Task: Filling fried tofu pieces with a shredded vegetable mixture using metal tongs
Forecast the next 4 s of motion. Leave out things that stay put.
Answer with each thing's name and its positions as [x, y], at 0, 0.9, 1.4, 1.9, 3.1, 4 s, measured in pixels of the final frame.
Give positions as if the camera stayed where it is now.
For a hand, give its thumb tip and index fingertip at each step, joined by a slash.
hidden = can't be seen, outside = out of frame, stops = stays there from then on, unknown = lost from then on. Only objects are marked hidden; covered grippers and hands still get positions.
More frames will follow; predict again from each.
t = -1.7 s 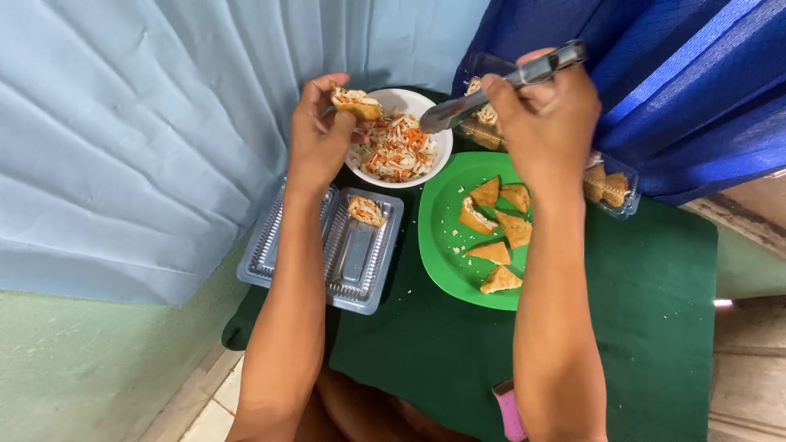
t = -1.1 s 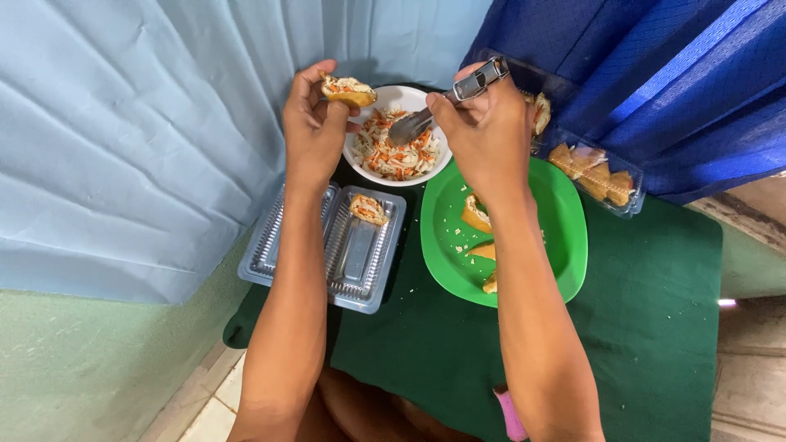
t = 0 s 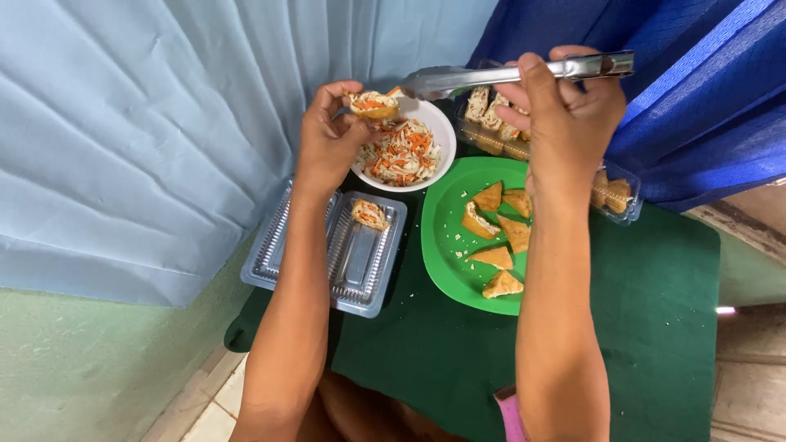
metal tongs: [516, 75] [479, 82] [465, 102] [464, 103] [490, 85] [464, 104]
stuffed fried tofu piece: [372, 106] [380, 109] [356, 99] [357, 99] [379, 109] [360, 98]
left hand: [364, 127]/[359, 88] [372, 131]/[370, 87] [350, 118]/[339, 79] [350, 118]/[342, 79] [372, 133]/[366, 94] [356, 118]/[342, 80]
right hand: [532, 64]/[558, 56] [477, 76]/[509, 62] [461, 98]/[486, 84] [460, 99]/[480, 90] [498, 76]/[526, 64] [458, 98]/[479, 93]

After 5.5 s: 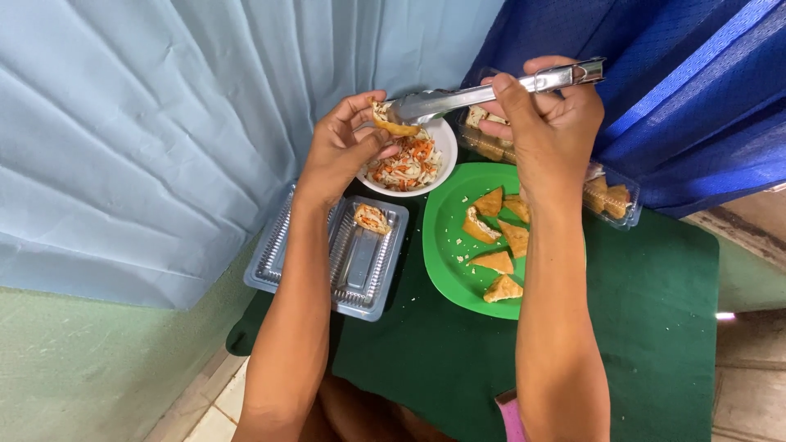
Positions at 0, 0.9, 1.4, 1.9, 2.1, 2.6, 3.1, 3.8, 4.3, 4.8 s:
metal tongs: [494, 91] [502, 88] [488, 104] [458, 116] [462, 114] [520, 87] [490, 94] [495, 93] [502, 87] [500, 88]
stuffed fried tofu piece: [393, 119] [390, 115] [358, 97] [361, 97] [360, 99] [377, 111] [390, 122] stops
left hand: [385, 137]/[383, 96] [385, 135]/[381, 94] [357, 114]/[343, 83] [359, 113]/[345, 83] [360, 115]/[344, 85] [373, 132]/[363, 99] [383, 140]/[380, 99] [385, 142]/[386, 104] stops
right hand: [503, 83]/[532, 70] [518, 77]/[541, 67] [484, 99]/[511, 86] [450, 114]/[470, 102] [456, 109]/[480, 99] [541, 77]/[562, 69] [505, 84]/[524, 71] [510, 82]/[532, 70] [519, 79]/[545, 67] [508, 83]/[540, 65]

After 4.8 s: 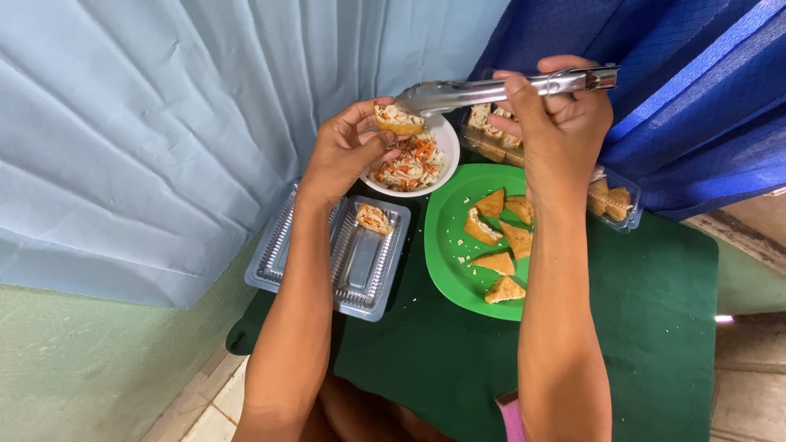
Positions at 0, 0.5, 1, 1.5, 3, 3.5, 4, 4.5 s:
metal tongs: [506, 88] [513, 88] [495, 98] [492, 99] [483, 117] [492, 111] [511, 107] [509, 110]
stuffed fried tofu piece: [399, 120] [399, 119] [396, 119] [397, 119] [357, 97] [356, 98] [360, 100] [368, 106]
left hand: [391, 141]/[392, 102] [390, 140]/[390, 101] [395, 138]/[394, 100] [396, 140]/[395, 104] [364, 113]/[354, 89] [364, 113]/[355, 91] [367, 114]/[358, 94] [370, 123]/[363, 94]
right hand: [515, 84]/[547, 66] [528, 79]/[558, 64] [513, 87]/[527, 80] [520, 84]/[526, 85] [474, 113]/[501, 97] [486, 107]/[512, 93] [505, 100]/[534, 92] [506, 101]/[531, 91]

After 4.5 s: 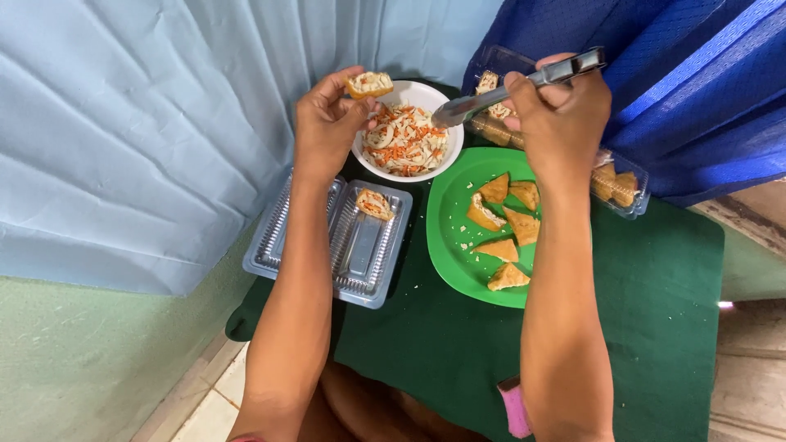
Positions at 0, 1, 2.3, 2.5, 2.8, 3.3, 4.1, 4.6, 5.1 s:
metal tongs: [517, 88] [507, 77] [511, 85] [504, 89] [513, 88] [526, 75] [520, 76] [513, 71] [535, 76]
stuffed fried tofu piece: [368, 85] [397, 105] [364, 78] [365, 79] [367, 81] [392, 101] [397, 104] [400, 108] [393, 100]
left hand: [371, 103]/[363, 71] [396, 127]/[397, 89] [367, 95]/[364, 72] [369, 96]/[364, 72] [371, 98]/[363, 71] [388, 121]/[387, 87] [395, 125]/[396, 89] [397, 127]/[398, 94] [394, 118]/[395, 101]
right hand: [515, 79]/[541, 68] [515, 65]/[542, 54] [504, 75]/[535, 68] [495, 82]/[524, 74] [512, 79]/[537, 71] [548, 63]/[569, 52] [539, 64]/[561, 53] [523, 57]/[558, 48] [545, 67]/[577, 43]

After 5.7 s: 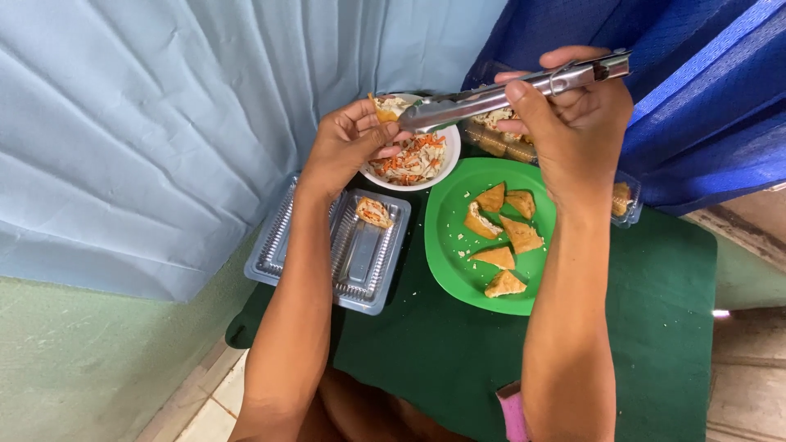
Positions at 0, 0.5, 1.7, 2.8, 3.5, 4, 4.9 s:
metal tongs: [516, 91] [526, 82] [510, 87] [481, 109] [487, 108] [501, 104] [517, 85]
stuffed fried tofu piece: [389, 109] [400, 115] [401, 115] [371, 95] [389, 90] [383, 108] [403, 128]
left hand: [393, 128]/[396, 111] [394, 133]/[398, 104] [396, 135]/[398, 103] [374, 112]/[370, 96] [388, 110]/[389, 90] [378, 123]/[376, 94] [390, 148]/[399, 125]
right hand: [514, 91]/[551, 62] [548, 72]/[573, 57] [532, 73]/[547, 67] [474, 104]/[498, 90] [479, 106]/[503, 90] [498, 97]/[521, 83] [529, 76]/[558, 55]

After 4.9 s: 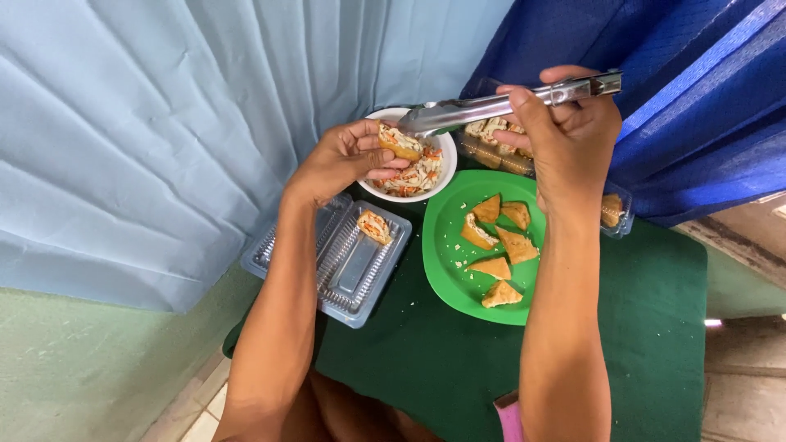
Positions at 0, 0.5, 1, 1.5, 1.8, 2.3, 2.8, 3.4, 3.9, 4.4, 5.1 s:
metal tongs: [510, 103] [517, 103] [493, 117] [478, 129] [481, 126] [478, 125] [485, 122] [486, 123] [503, 117] [505, 105] [499, 104]
stuffed fried tofu piece: [400, 142] [387, 126] [379, 120] [380, 120] [380, 120] [379, 119] [379, 120] [379, 121] [379, 123] [390, 130] [394, 129]
left hand: [387, 161]/[397, 139] [377, 145]/[381, 121] [374, 134]/[376, 111] [376, 135]/[379, 113] [375, 134]/[377, 110] [376, 133]/[376, 108] [373, 133]/[374, 105] [373, 134]/[374, 106] [374, 134]/[374, 107] [380, 147]/[386, 117] [386, 146]/[389, 116]
right hand: [520, 95]/[547, 76] [538, 92]/[559, 81] [482, 122]/[503, 98] [469, 143]/[476, 115] [469, 139]/[483, 112] [466, 135]/[481, 110] [471, 134]/[493, 103] [475, 133]/[495, 104] [493, 122]/[520, 97] [508, 108]/[542, 80] [522, 96]/[534, 87]

